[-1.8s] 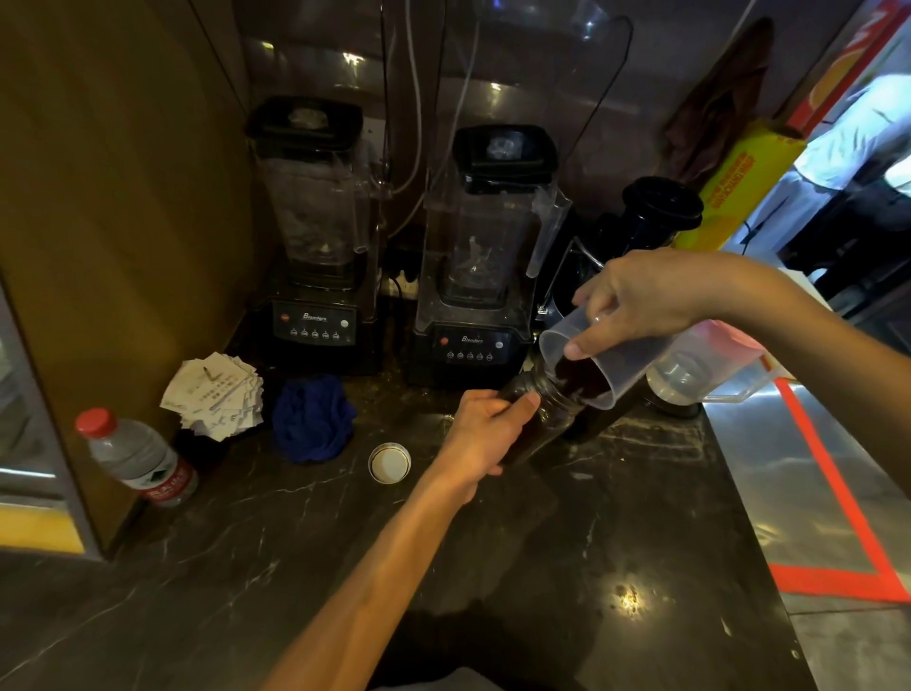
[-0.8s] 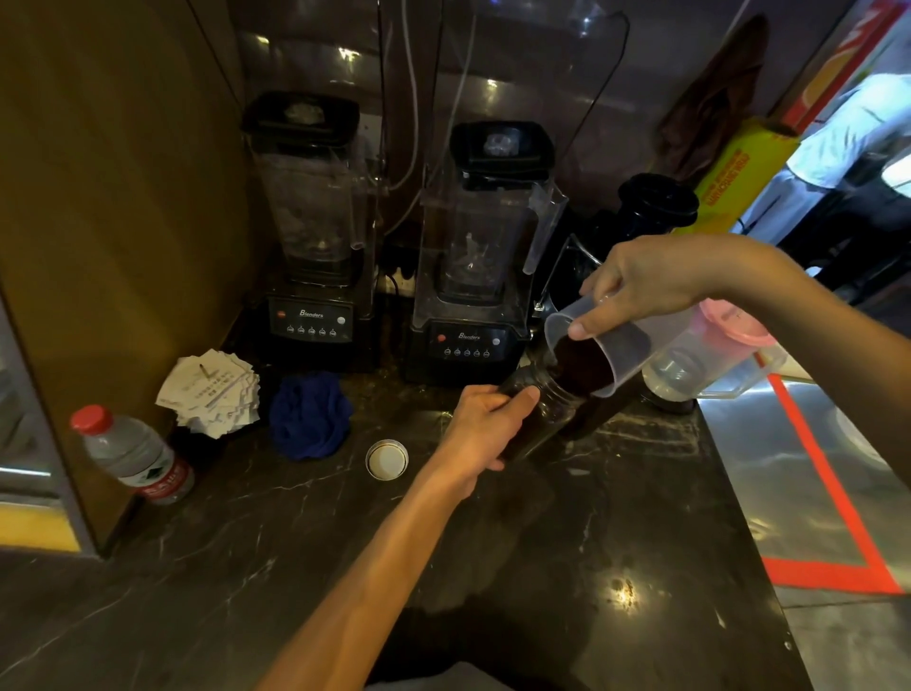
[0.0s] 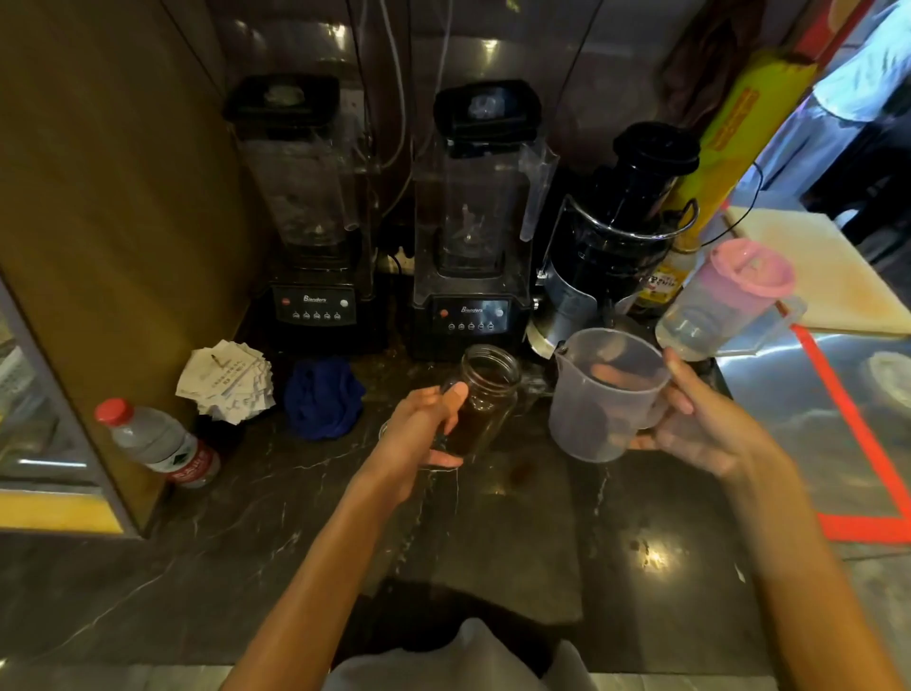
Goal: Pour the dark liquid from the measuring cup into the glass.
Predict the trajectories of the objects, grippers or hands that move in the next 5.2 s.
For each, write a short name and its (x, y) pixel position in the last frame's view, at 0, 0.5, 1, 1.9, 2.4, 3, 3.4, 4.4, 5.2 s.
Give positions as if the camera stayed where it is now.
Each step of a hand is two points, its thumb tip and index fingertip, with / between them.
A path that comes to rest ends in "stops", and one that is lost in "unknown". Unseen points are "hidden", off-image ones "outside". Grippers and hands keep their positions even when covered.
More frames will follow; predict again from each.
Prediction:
clear plastic measuring cup: (604, 395) (601, 358) (622, 321) (599, 304) (594, 299) (598, 300) (595, 301) (582, 304) (587, 291)
glass jar with handle: (480, 398) (503, 404) (537, 394) (535, 374) (533, 367) (538, 369) (534, 370) (524, 370) (531, 361)
left hand: (464, 385)/(467, 423) (492, 390)/(484, 437) (531, 372)/(540, 407) (529, 355)/(532, 386) (530, 349)/(535, 378) (533, 350)/(534, 380) (531, 355)/(533, 383) (519, 353)/(522, 382) (524, 337)/(523, 364)
right hand: (651, 355)/(681, 413) (613, 312)/(604, 345) (555, 291)/(614, 304) (534, 299)/(601, 289) (533, 298)/(590, 291) (533, 303)/(597, 289) (531, 305)/(592, 290) (521, 303)/(578, 288) (514, 300)/(571, 273)

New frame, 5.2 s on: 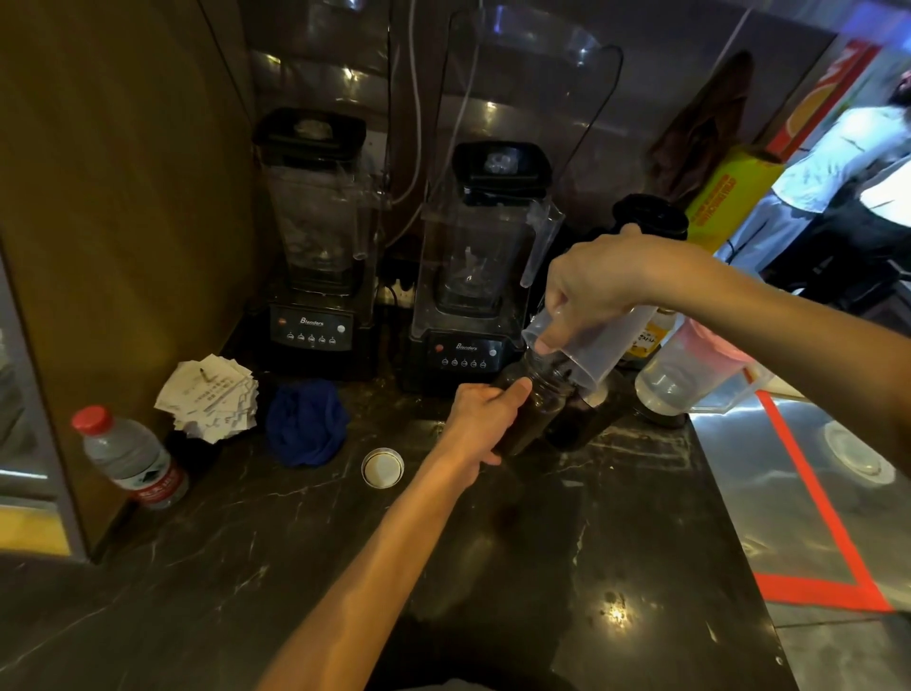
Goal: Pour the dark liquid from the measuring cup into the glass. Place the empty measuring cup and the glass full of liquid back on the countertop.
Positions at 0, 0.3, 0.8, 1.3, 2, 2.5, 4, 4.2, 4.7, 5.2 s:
clear plastic measuring cup: (595, 342) (598, 318) (614, 291) (614, 305) (604, 349) (609, 502) (510, 585) (504, 581) (500, 590) (502, 589)
glass jar with handle: (532, 403) (535, 386) (550, 367) (551, 372) (499, 412) (454, 480) (384, 565) (387, 565) (387, 565) (389, 575)
left hand: (527, 380)/(525, 406) (531, 359)/(529, 386) (545, 334)/(547, 360) (546, 340)/(548, 371) (484, 402)/(490, 425) (421, 483)/(398, 534) (369, 603)/(359, 566) (376, 606)/(370, 569) (365, 602)/(360, 609) (398, 626)/(366, 585)
right hand: (525, 343)/(581, 323) (531, 324)/(590, 301) (537, 296)/(600, 272) (543, 303)/(603, 282) (602, 305)/(612, 337) (642, 475)/(645, 537) (512, 616)/(499, 620) (506, 618)/(490, 625) (518, 623)/(517, 629) (520, 622)/(513, 625)

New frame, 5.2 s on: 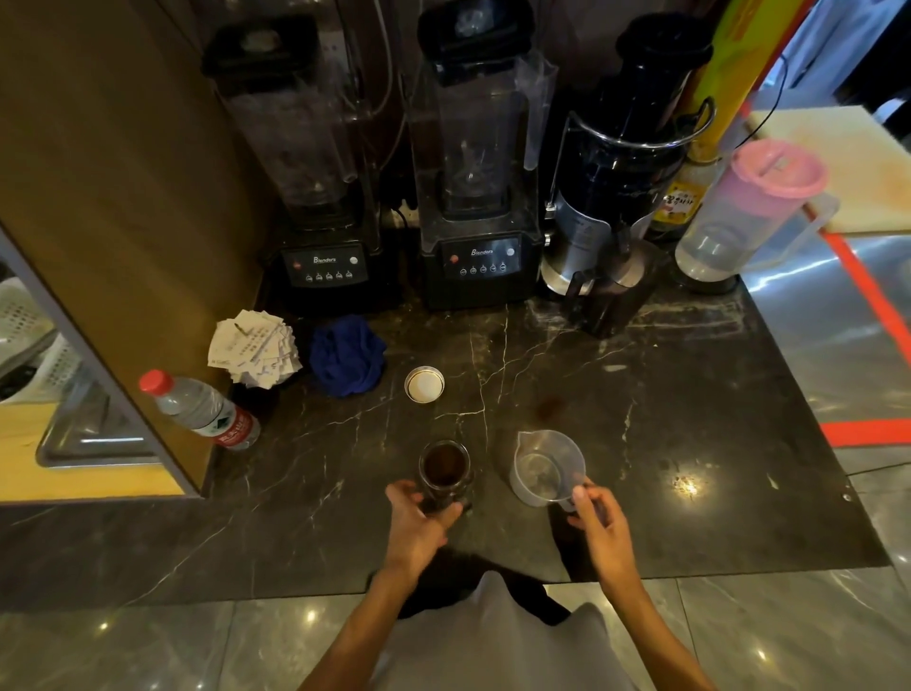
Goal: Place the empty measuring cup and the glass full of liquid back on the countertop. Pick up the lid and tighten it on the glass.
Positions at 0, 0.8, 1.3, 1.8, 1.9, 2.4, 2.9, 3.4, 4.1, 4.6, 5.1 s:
clear plastic measuring cup: (547, 467) (539, 457) (519, 449) stops
gold metal jar lid: (424, 385) (424, 385) (424, 385) (424, 385) (417, 390) (449, 428) (451, 465) (450, 467) (453, 464) (447, 459) (444, 461)
left hand: (460, 511)/(426, 483) (474, 496)/(425, 440) (458, 506)/(427, 421) (451, 494)/(440, 431) (446, 493)/(437, 432) (449, 496)/(433, 434) (446, 502)/(437, 436) (442, 502)/(438, 435) (432, 497)/(443, 440) (437, 497)/(444, 431) (440, 498)/(443, 436)
right hand: (572, 495)/(567, 498) (573, 472)/(565, 426) (578, 439)/(580, 401) (415, 413)/(405, 358) (412, 411)/(402, 361) (422, 446)/(450, 424) (436, 493)/(424, 427) (449, 491)/(418, 440) (462, 484)/(410, 450) (412, 473)/(450, 432) (420, 478)/(421, 431)

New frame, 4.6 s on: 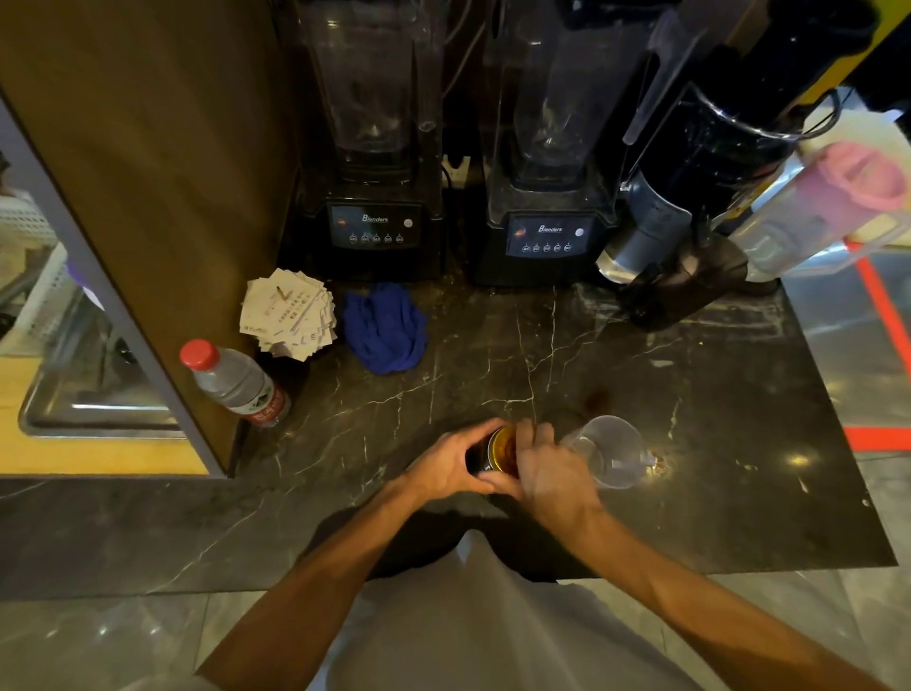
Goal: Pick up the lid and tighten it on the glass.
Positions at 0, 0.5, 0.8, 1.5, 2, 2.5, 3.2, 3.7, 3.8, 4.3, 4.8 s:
gold metal jar lid: (505, 450) (503, 453) (505, 452) (512, 467) (509, 469) (500, 457) (505, 460) (499, 473) stops
left hand: (496, 490)/(502, 421) (501, 492)/(502, 426) (503, 494)/(503, 428) (497, 494)/(499, 438) (497, 493)/(501, 431) (491, 492)/(502, 432) (497, 497)/(506, 439) (509, 496)/(513, 440) (502, 486)/(520, 454) (493, 498)/(500, 446) (511, 481)/(510, 444)
right hand: (486, 470)/(520, 426) (494, 475)/(491, 423) (487, 475)/(508, 430) (513, 491)/(476, 445) (514, 496)/(477, 449) (481, 470)/(496, 430) (492, 473)/(493, 427) (485, 464)/(491, 446) (488, 459)/(493, 445) (484, 460)/(484, 449) (474, 469)/(475, 436)

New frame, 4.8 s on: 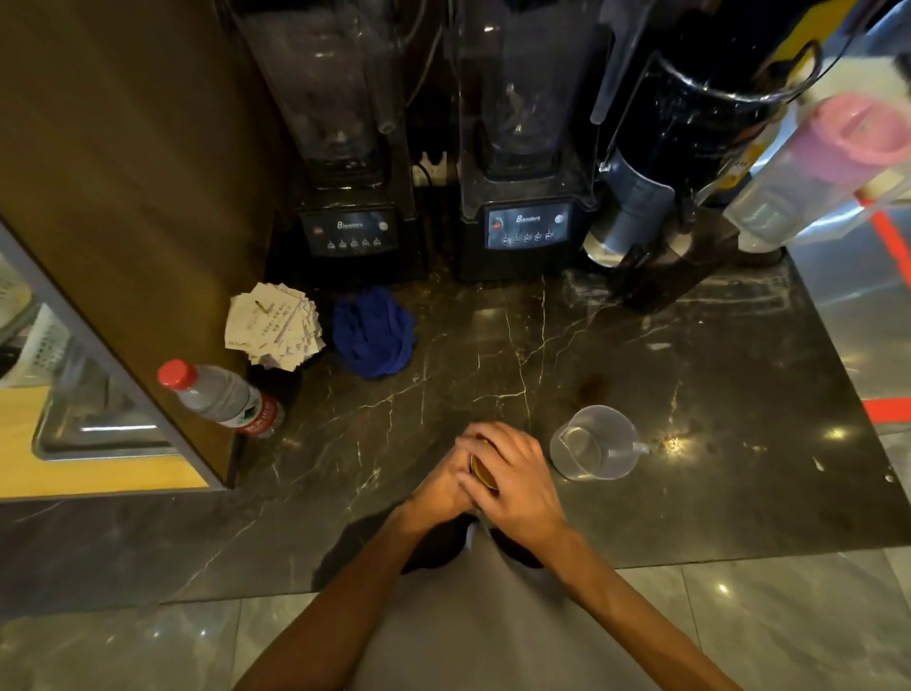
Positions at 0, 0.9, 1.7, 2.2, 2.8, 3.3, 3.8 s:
clear plastic measuring cup: (596, 443) (596, 443) (600, 446) (567, 371) (555, 349) stops
glass jar with handle: hidden (482, 460) (479, 427) (466, 390) (461, 358) stops
gold metal jar lid: (484, 470) (486, 451) (480, 419) (467, 381) (461, 348) stops
left hand: (500, 477)/(498, 440) (499, 485)/(480, 420) (488, 461)/(466, 386) (476, 426)/(455, 361) (468, 394)/(450, 335) (481, 392)/(437, 339) (464, 404)/(431, 325)
right hand: (458, 468)/(459, 435) (465, 482)/(497, 418) (595, 480)/(637, 393) (567, 406)/(583, 331) (555, 376)/(568, 312) (557, 379)/(567, 310) (556, 384)/(571, 307)

